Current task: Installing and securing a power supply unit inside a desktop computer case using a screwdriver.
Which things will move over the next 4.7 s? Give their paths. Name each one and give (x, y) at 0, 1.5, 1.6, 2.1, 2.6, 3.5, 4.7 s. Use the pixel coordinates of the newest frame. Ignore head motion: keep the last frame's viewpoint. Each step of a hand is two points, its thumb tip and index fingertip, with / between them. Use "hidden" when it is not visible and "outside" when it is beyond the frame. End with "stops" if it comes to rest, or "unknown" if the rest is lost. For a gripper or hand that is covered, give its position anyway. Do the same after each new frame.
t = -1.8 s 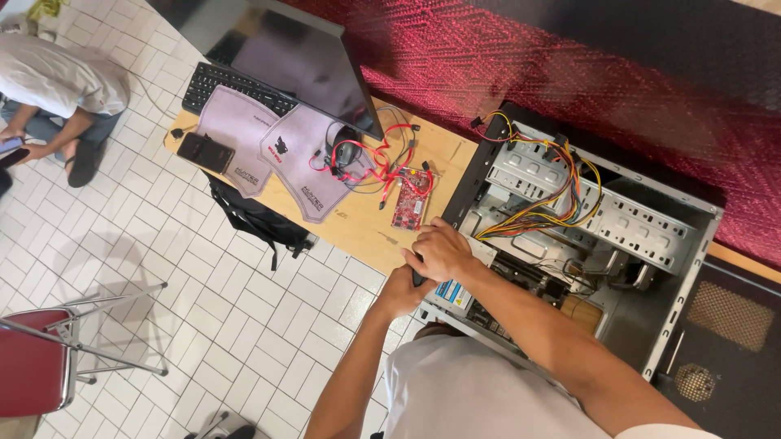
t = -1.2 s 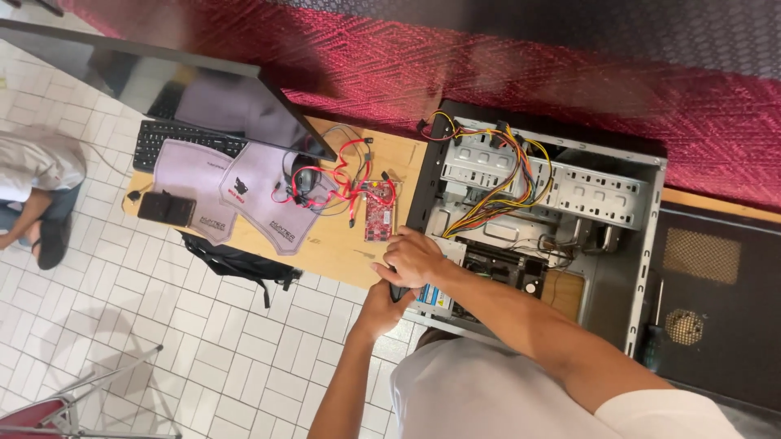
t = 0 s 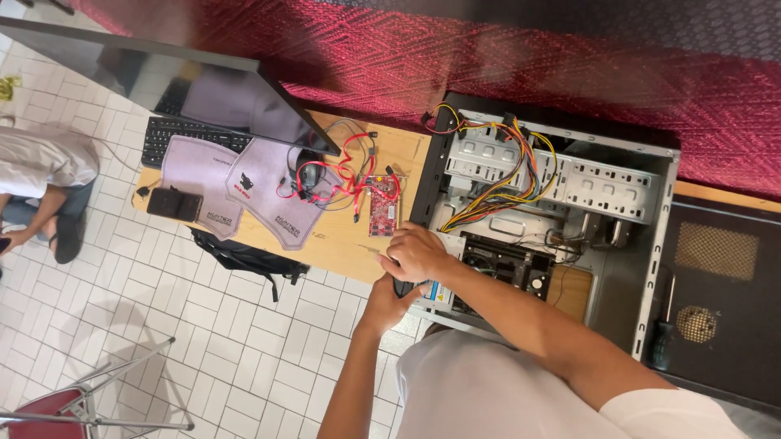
open desktop computer case: (545, 228) (542, 233) (540, 231) (532, 232) stops
black-handled screwdriver: (664, 328) (664, 328) (664, 328) (664, 328) (664, 328) (664, 328) (718, 336)
left hand: (422, 290)/(410, 283) (410, 264)/(407, 242) (406, 265)/(404, 243) (388, 253)/(406, 241) (440, 281)/(418, 250) (398, 267)/(412, 255) (427, 279)/(394, 257)
right hand: (377, 258)/(403, 263) (497, 244)/(493, 238) (535, 257)/(531, 254) (625, 289)/(647, 272) (631, 285)/(678, 275) (651, 286)/(658, 274) (720, 333)/(718, 328)

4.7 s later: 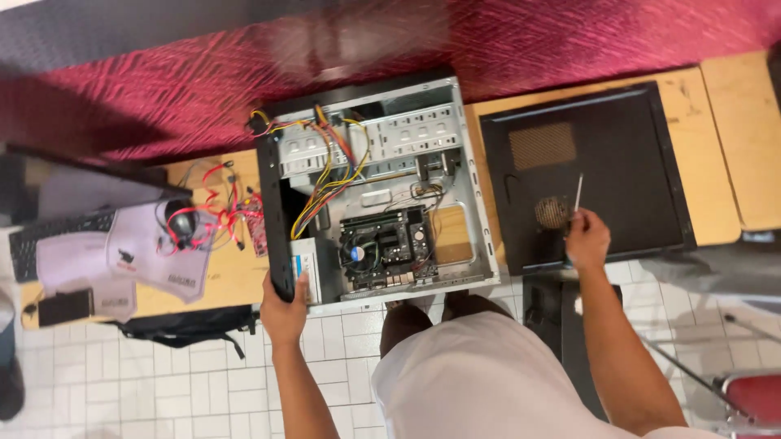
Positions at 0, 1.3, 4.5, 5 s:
open desktop computer case: (376, 198) (406, 204) (391, 200) (391, 200)
black-handled screwdriver: (575, 217) (483, 322) (574, 212) (579, 215)
left hand: (306, 275)/(274, 268) (295, 278)/(313, 273) (29, 204)/(30, 164) (227, 276)/(229, 217)
right hand: (578, 214)/(577, 211) (509, 287)/(495, 291) (561, 210)/(565, 216) (567, 212)/(567, 215)

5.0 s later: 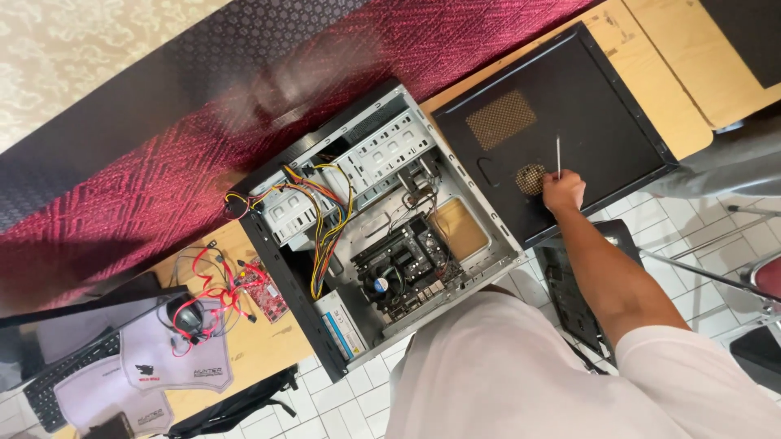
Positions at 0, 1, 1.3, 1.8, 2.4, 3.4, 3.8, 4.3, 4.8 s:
black-handled screwdriver: (560, 177) (434, 329) (438, 340) (395, 363) (400, 378) (429, 388) (454, 397) (451, 393) (422, 409)
left hand: (252, 411)/(234, 352) (407, 337)/(406, 324) (414, 333)/(418, 333) (375, 337)/(373, 330) (382, 347)/(381, 341) (402, 359)/(405, 351) (410, 364)/(412, 357) (406, 367)/(409, 362) (350, 338)/(323, 308)
right hand: (548, 176)/(549, 179) (408, 332)/(412, 334) (416, 335)/(419, 345) (391, 361)/(402, 385) (397, 374)/(406, 399) (423, 383)/(429, 402) (455, 411)/(466, 413) (452, 403)/(461, 416) (419, 419)/(424, 435)

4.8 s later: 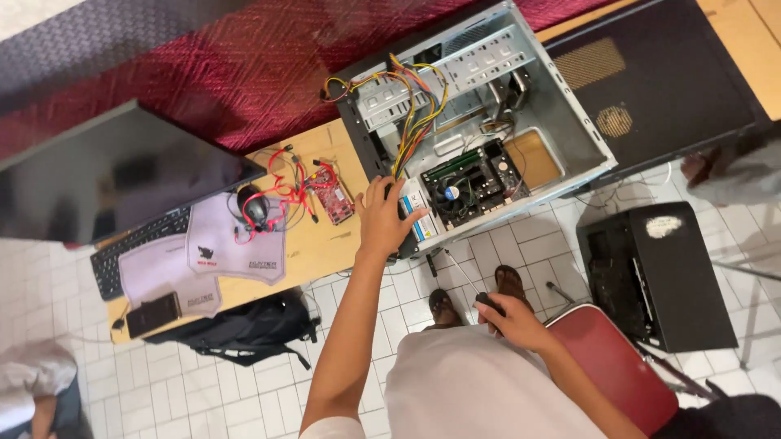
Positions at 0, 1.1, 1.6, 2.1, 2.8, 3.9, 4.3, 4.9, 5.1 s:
left hand: (424, 211)/(402, 181) (435, 214)/(407, 181) (442, 203)/(406, 177) (436, 200)/(407, 179) stops
right hand: (478, 305)/(480, 321) (471, 301)/(468, 321) (465, 304)/(471, 310) (467, 301)/(466, 311) (475, 295)/(464, 308) (476, 292)/(466, 305) (477, 293)/(467, 304) (475, 294)/(465, 306) (473, 297)/(475, 305)

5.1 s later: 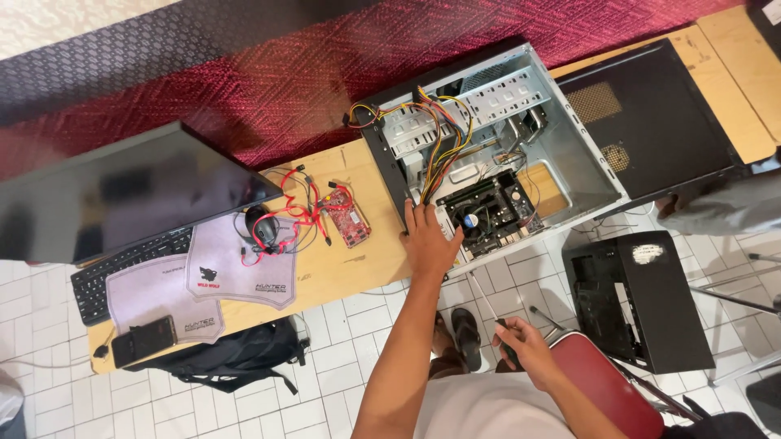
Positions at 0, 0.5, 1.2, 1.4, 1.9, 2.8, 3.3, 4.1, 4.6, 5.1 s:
right hand: (498, 326)/(499, 333) (498, 321)/(488, 333) (495, 321)/(493, 336) (496, 317)/(486, 335) (496, 321)/(487, 337) (496, 319)/(490, 343) (495, 317)/(486, 339) (497, 316)/(483, 334) stops

